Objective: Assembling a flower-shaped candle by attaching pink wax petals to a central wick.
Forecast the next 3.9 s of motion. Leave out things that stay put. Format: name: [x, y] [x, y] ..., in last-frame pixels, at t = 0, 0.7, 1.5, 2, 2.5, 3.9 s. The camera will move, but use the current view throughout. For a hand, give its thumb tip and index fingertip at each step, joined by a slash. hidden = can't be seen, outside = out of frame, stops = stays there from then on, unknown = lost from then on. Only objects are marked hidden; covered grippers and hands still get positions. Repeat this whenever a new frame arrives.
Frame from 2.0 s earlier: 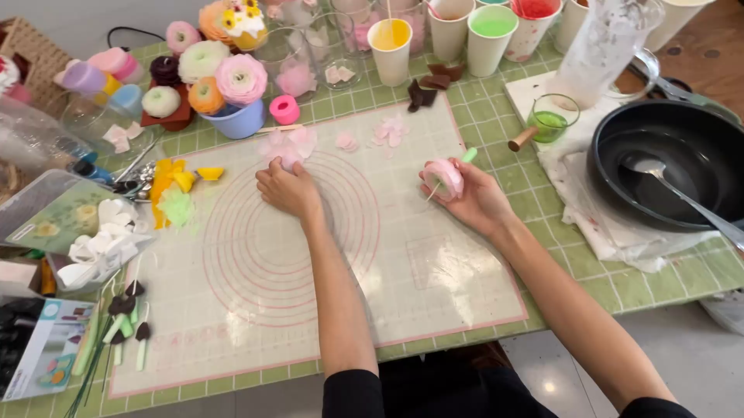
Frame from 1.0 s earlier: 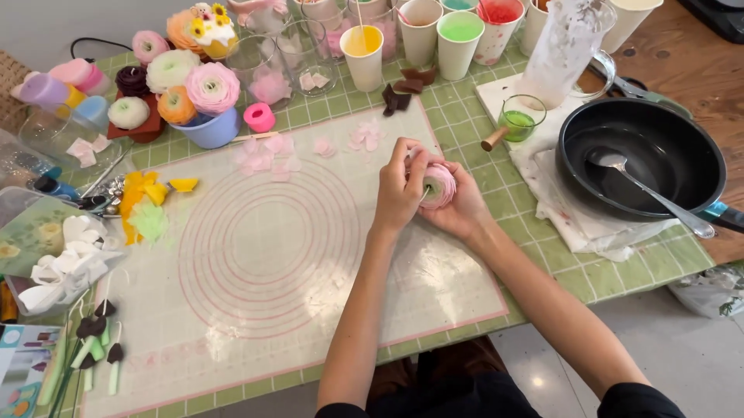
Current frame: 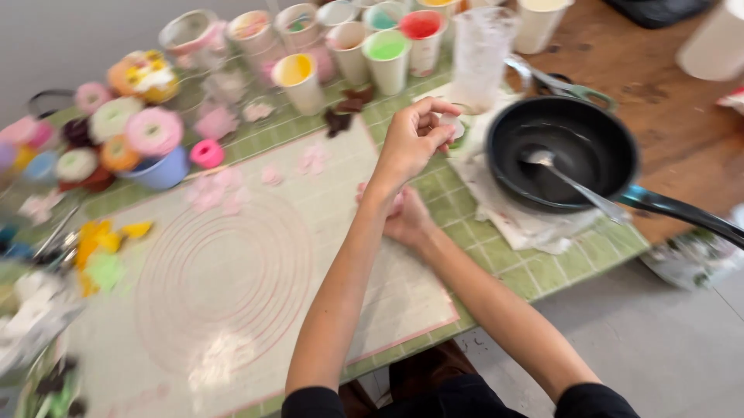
pink flower candle with green stem: [395, 203] [374, 208] [382, 201] [374, 204] stops
pink wax petal: hidden hidden [304, 119] [530, 152] [551, 158] hidden
left hand: [453, 128]/[458, 114] [218, 184]/[212, 179] [302, 115]/[292, 112] [517, 148]/[519, 145] [525, 154]/[534, 153] [361, 198]/[367, 192]

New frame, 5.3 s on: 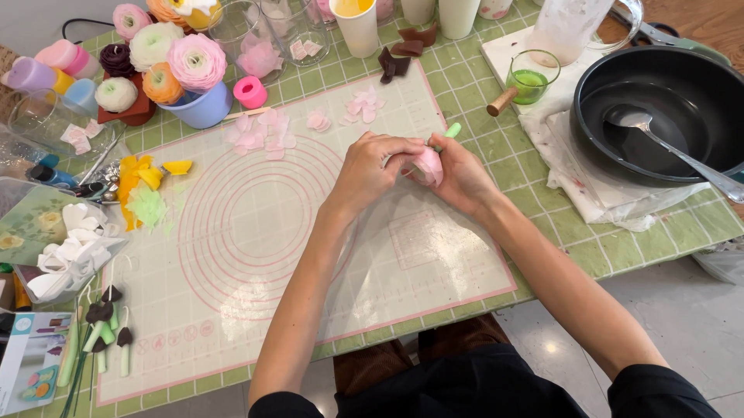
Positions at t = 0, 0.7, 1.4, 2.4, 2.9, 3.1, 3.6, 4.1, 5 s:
pink flower candle with green stem: [427, 165] [428, 160] [453, 149] [462, 141] [453, 148] [449, 149] [448, 150] [448, 150] [455, 144]
left hand: [409, 158]/[421, 148] [414, 147]/[426, 138] [467, 189]/[442, 109] [472, 145]/[457, 117] [445, 152]/[448, 136] [450, 155]/[452, 141] [443, 154]/[444, 143] [439, 161]/[445, 146] [448, 157]/[436, 166]
right hand: [437, 134]/[419, 144] [444, 128]/[415, 134] [472, 110]/[436, 116] [467, 122]/[447, 116] [469, 113]/[436, 122] [464, 115]/[432, 126] [460, 117]/[432, 129] [464, 117]/[438, 126] [473, 113]/[439, 122]

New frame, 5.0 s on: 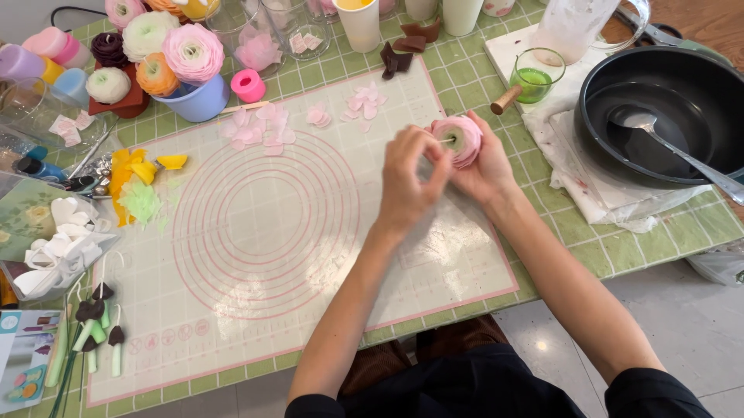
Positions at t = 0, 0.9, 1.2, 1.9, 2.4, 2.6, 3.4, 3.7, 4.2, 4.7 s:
pink flower candle with green stem: [456, 142] [466, 140] [464, 141] [444, 148] [436, 152] [430, 154] [433, 155] [432, 154] [432, 155] [440, 153]
pink wax petal: hidden hidden hidden hidden [252, 80] [338, 39] [649, 122] [643, 120] [467, 78] [451, 133]
left hand: [451, 154]/[438, 163] [478, 142]/[462, 99] [472, 159]/[458, 110] [253, 107]/[245, 105] [247, 78]/[242, 70] [336, 39]/[332, 31] [619, 114]/[630, 119] [618, 117]/[626, 116] [467, 68]/[466, 66] [439, 133]/[445, 128]
right hand: [475, 111]/[440, 119] [490, 101]/[445, 106] [484, 105]/[447, 110] [455, 115]/[429, 126] [452, 115]/[419, 128] [447, 119]/[411, 130] [453, 116]/[429, 122] [454, 116]/[428, 122] stops

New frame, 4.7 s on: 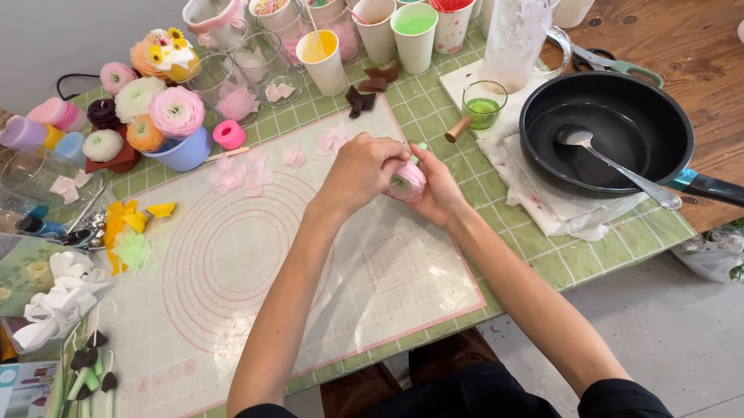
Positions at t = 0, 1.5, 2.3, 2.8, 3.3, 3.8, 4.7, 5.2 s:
pink flower candle with green stem: [406, 181] [405, 175] [408, 178] [420, 172] [413, 176] [413, 179] [403, 186] [401, 189]
left hand: [400, 164]/[405, 159] [386, 173]/[398, 166] [388, 188]/[411, 172] [442, 202]/[415, 137] [281, 152]/[279, 140] [258, 180]/[254, 177] [380, 144]/[392, 142] [388, 170]/[387, 167]
right hand: [416, 145]/[390, 154] [414, 151]/[409, 152] [416, 148]/[397, 154] [431, 139]/[406, 145] [424, 141]/[398, 154] [414, 151]/[401, 156] [413, 157]/[396, 161] [407, 160]/[388, 161]

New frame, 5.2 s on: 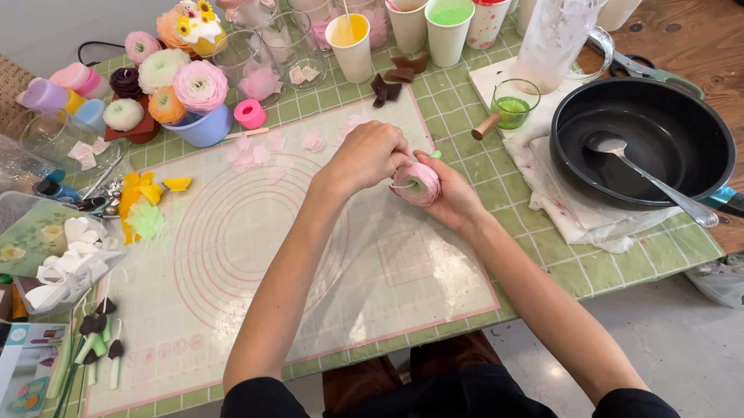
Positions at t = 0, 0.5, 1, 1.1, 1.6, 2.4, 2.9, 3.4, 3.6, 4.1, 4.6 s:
pink wax petal: hidden hidden [562, 128] [598, 135] [572, 117] [527, 84] [423, 159] [419, 162] [420, 163] hidden hidden
left hand: [405, 163]/[404, 160] [412, 155]/[406, 155] [555, 123]/[557, 114] [590, 128]/[594, 127] [605, 141]/[613, 145] [521, 75]/[520, 71] [415, 156]/[418, 153] [413, 161]/[420, 159] [412, 160]/[419, 156] [401, 166]/[401, 165] [407, 171]/[401, 165]
right hand: [425, 154]/[405, 154] [427, 155]/[406, 149] [434, 155]/[412, 148] [427, 157]/[412, 151] [428, 154]/[416, 151] [434, 148]/[414, 152] [435, 144]/[411, 145] [432, 151]/[411, 153] [432, 149]/[408, 152] [436, 143]/[418, 130] [432, 143]/[416, 134]

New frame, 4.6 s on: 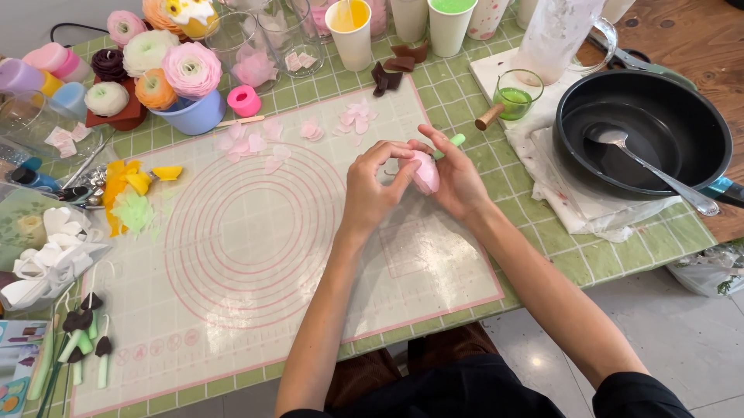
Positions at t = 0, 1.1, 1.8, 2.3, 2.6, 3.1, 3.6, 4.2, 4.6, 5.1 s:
left hand: [417, 164]/[410, 158] [434, 167]/[420, 153] [424, 171]/[411, 154] [420, 173]/[411, 156] [422, 172]/[412, 156] [424, 177]/[415, 159] [419, 172]/[409, 155] [417, 170]/[406, 155] [417, 169]/[408, 153] [407, 173]/[405, 161]

